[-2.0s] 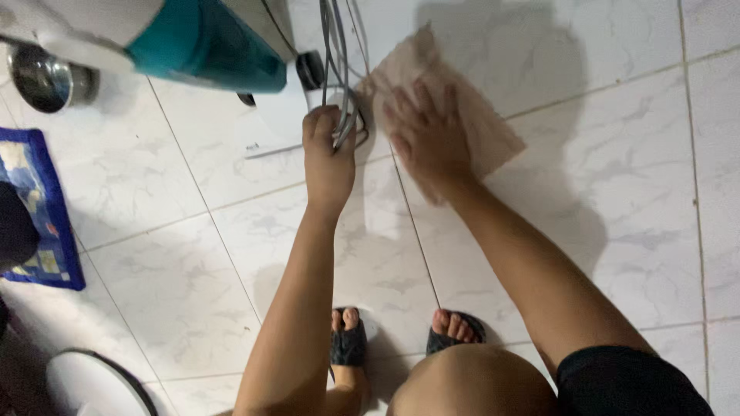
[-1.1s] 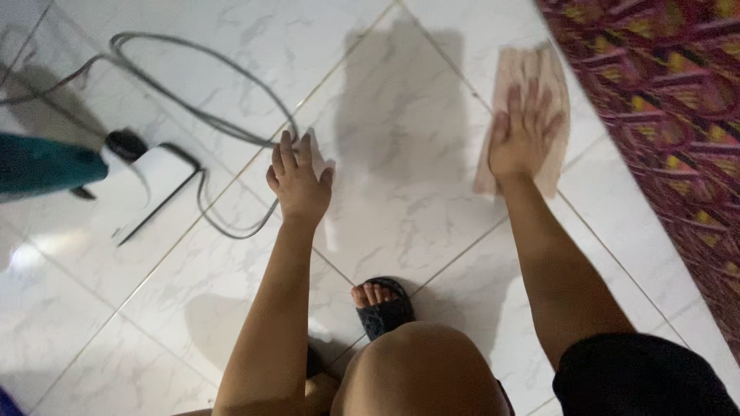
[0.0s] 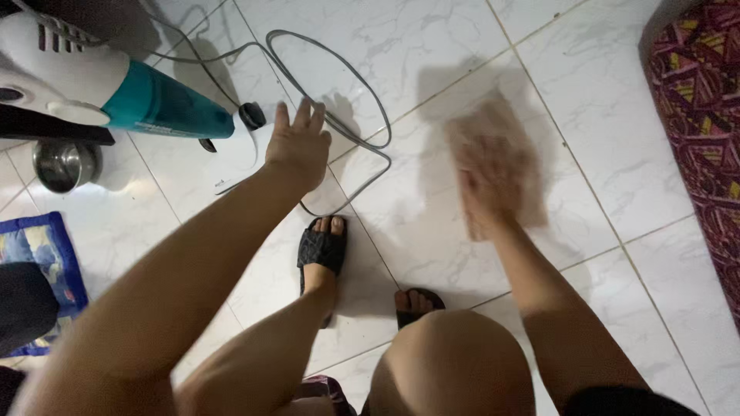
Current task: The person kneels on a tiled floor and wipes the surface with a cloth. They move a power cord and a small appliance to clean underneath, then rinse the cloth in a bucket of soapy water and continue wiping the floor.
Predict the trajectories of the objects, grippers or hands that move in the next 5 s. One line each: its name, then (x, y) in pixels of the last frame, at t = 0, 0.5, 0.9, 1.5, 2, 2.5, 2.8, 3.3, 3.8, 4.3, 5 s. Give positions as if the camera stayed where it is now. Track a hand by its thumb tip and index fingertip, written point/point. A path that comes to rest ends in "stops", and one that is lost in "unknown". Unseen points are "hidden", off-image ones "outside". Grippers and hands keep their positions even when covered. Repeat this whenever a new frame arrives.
beige cleaning cloth: (497, 165) (569, 170) (484, 97) outside outside (503, 44) (593, 97) (466, 189) (668, 344) (607, 333) (464, 133)
left hand: (314, 160)/(323, 133) (353, 170)/(347, 146) (385, 172)/(400, 133) (379, 96)/(364, 42) (380, 96)/(368, 45) (383, 97)/(369, 38) (398, 128)/(389, 79) (427, 184)/(435, 132) (513, 176)/(505, 131) (424, 171)/(402, 135) (341, 180)/(355, 152)
right hand: (464, 172)/(468, 146) (525, 170)/(549, 139) (445, 137)/(422, 94) outside outside (479, 43)/(488, 11) (569, 86)/(601, 61) (445, 189)/(453, 159) (646, 319)/(684, 319) (580, 305)/(611, 301) (420, 135)/(419, 101)

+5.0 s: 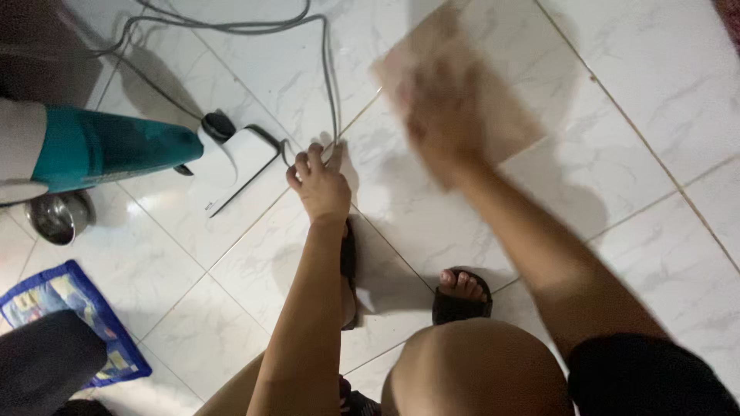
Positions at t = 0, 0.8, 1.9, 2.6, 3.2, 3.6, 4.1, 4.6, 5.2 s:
beige cleaning cloth: (457, 98) (611, 65) (462, 192) (508, 157) (567, 56) (434, 206) (618, 149) (543, 186) (594, 138)
left hand: (330, 177)/(338, 143) (297, 141)/(279, 99) (321, 151)/(300, 111) (343, 157)/(328, 116) (348, 169)/(330, 128) (352, 168)/(335, 127) (369, 165)/(356, 125) (365, 173)/(352, 136) (352, 230)/(350, 204)
right hand: (404, 112)/(395, 70) (548, 69)/(558, 31) (445, 224)/(428, 209) (533, 142)/(549, 81) (521, 62)/(556, 14) (414, 218)/(397, 196) (588, 140)/(604, 120) (508, 186)/(504, 181) (560, 133)/(603, 91)

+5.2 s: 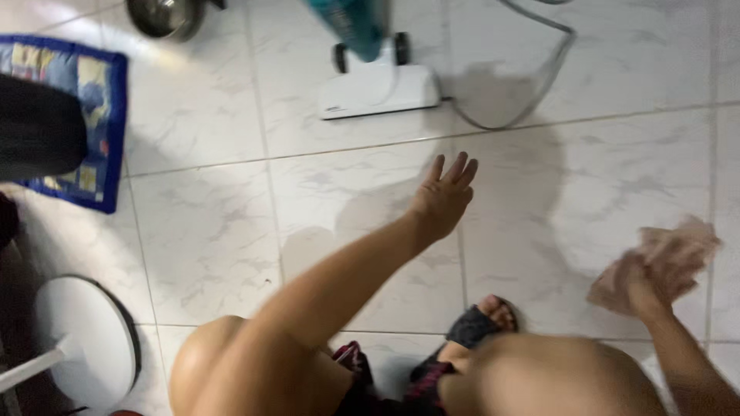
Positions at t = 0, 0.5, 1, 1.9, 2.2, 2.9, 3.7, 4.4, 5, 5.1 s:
beige cleaning cloth: (659, 266) (437, 198) (310, 222) (365, 87) (349, 91) (388, 131) (380, 115) (359, 144) (295, 144) (298, 142)
left hand: (454, 210)/(463, 189) (310, 233)/(309, 200) (303, 177)/(309, 154) (345, 117)/(335, 93) (342, 114)/(335, 97) (339, 119)/(330, 82) (354, 121)/(337, 76) (343, 113)/(326, 71) (216, 123)/(195, 104) (207, 132)/(188, 114)
right hand: (634, 247)/(682, 237) (422, 222)/(418, 181) (289, 226)/(285, 210) (367, 109)/(352, 74) (340, 113)/(329, 83) (386, 137)/(373, 120) (385, 139)/(373, 113) (360, 142)/(362, 127) (300, 156)/(292, 132) (292, 157)/(284, 130)

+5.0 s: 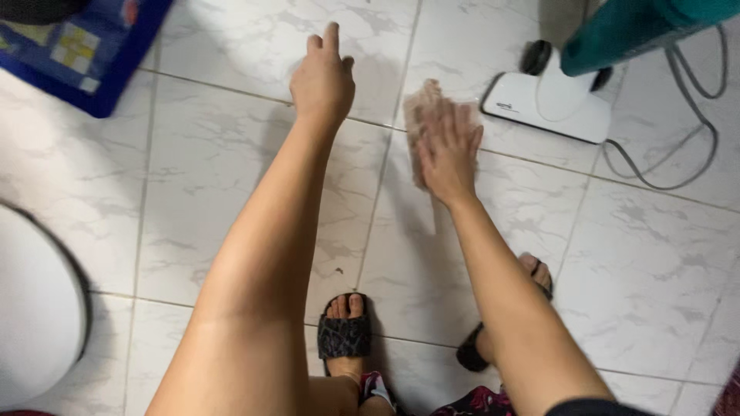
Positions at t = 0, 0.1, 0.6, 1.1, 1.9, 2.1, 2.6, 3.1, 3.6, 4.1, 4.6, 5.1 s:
beige cleaning cloth: (439, 129) (440, 127) (455, 190) (393, 133) (395, 115) (407, 86) outside (359, 60) (237, 7) (255, 33) (297, 37) (262, 55)
left hand: (347, 61)/(331, 25) (332, 69)/(317, 32) (371, 73)/(361, 42) (330, 64)/(326, 44) (292, 153)/(279, 99) (293, 140)/(280, 91) (228, 120)/(190, 85) (255, 151)/(217, 129) (235, 141)/(193, 123) (233, 156)/(190, 137) (250, 132)/(202, 105) (207, 176)/(166, 182)
right hand: (425, 142)/(432, 112) (409, 137)/(415, 104) (443, 185)/(446, 154) (371, 120)/(365, 118) (368, 130)/(376, 99) (374, 91)/(388, 63) outside (327, 66)/(328, 21) (213, 35)/outside (235, 60)/(210, 17) (281, 60)/(264, 28) (250, 83)/(225, 43)

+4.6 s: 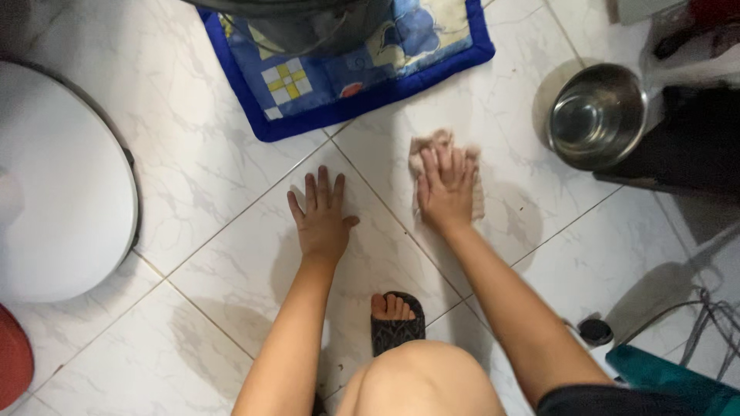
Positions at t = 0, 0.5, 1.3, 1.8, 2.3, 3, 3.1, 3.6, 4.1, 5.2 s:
beige cleaning cloth: (446, 176) (416, 183) (189, 66) (199, 170) (350, 206) (339, 205) (331, 206) (279, 213) (256, 219) (258, 221)
stainless steel bowl: (597, 117) (597, 117) (597, 117) (597, 117) (597, 117) (598, 109) (600, 109) (542, 128) (320, 142) (118, 94)
left hand: (357, 218)/(338, 173) (299, 229)/(263, 209) (217, 234)/(176, 227) (232, 258)/(195, 252) (316, 226)/(287, 202) (370, 232)/(359, 201) (362, 232)/(350, 202) (319, 228)/(294, 202) (305, 236)/(268, 206) (302, 237)/(265, 205)
right hand: (420, 178)/(427, 148) (389, 189)/(396, 154) (176, 93)/(152, 55) (193, 213)/(165, 185) (340, 225)/(326, 201) (589, 148)/(577, 142) (589, 145)/(582, 139) (551, 162)/(564, 162) (380, 152)/(389, 140) (195, 83)/(206, 75)

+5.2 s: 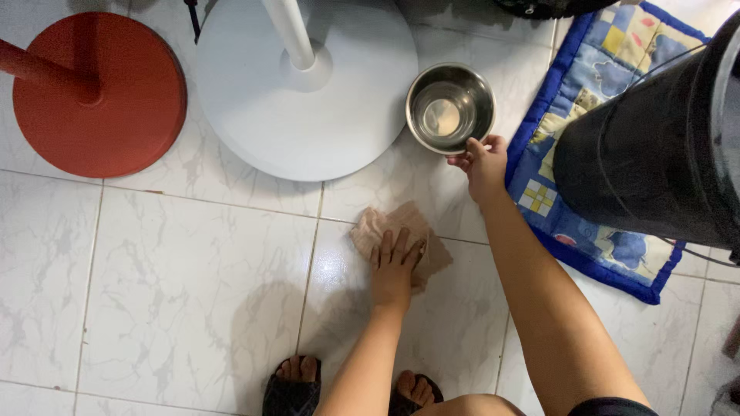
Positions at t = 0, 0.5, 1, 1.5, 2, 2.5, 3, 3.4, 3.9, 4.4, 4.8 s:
beige cleaning cloth: (400, 243) (394, 226) (422, 280) (599, 376) (567, 377) outside (660, 152) (614, 158) (615, 168) outside outside
left hand: (418, 284)/(420, 240) (414, 250)/(418, 227) (390, 248)/(396, 226) (558, 189)/(609, 177) outside (735, 143)/(722, 136) (658, 150)/(647, 139) (600, 153)/(590, 151) (607, 166)/(602, 159) outside outside
right hand: (470, 137)/(476, 138) (435, 222)/(441, 201) (396, 309)/(389, 292) (578, 359)/(601, 349) (567, 361)/(569, 345) outside (673, 212)/(672, 176) (625, 178)/(614, 156) (661, 158)/(650, 142) (712, 158)/(713, 135) outside

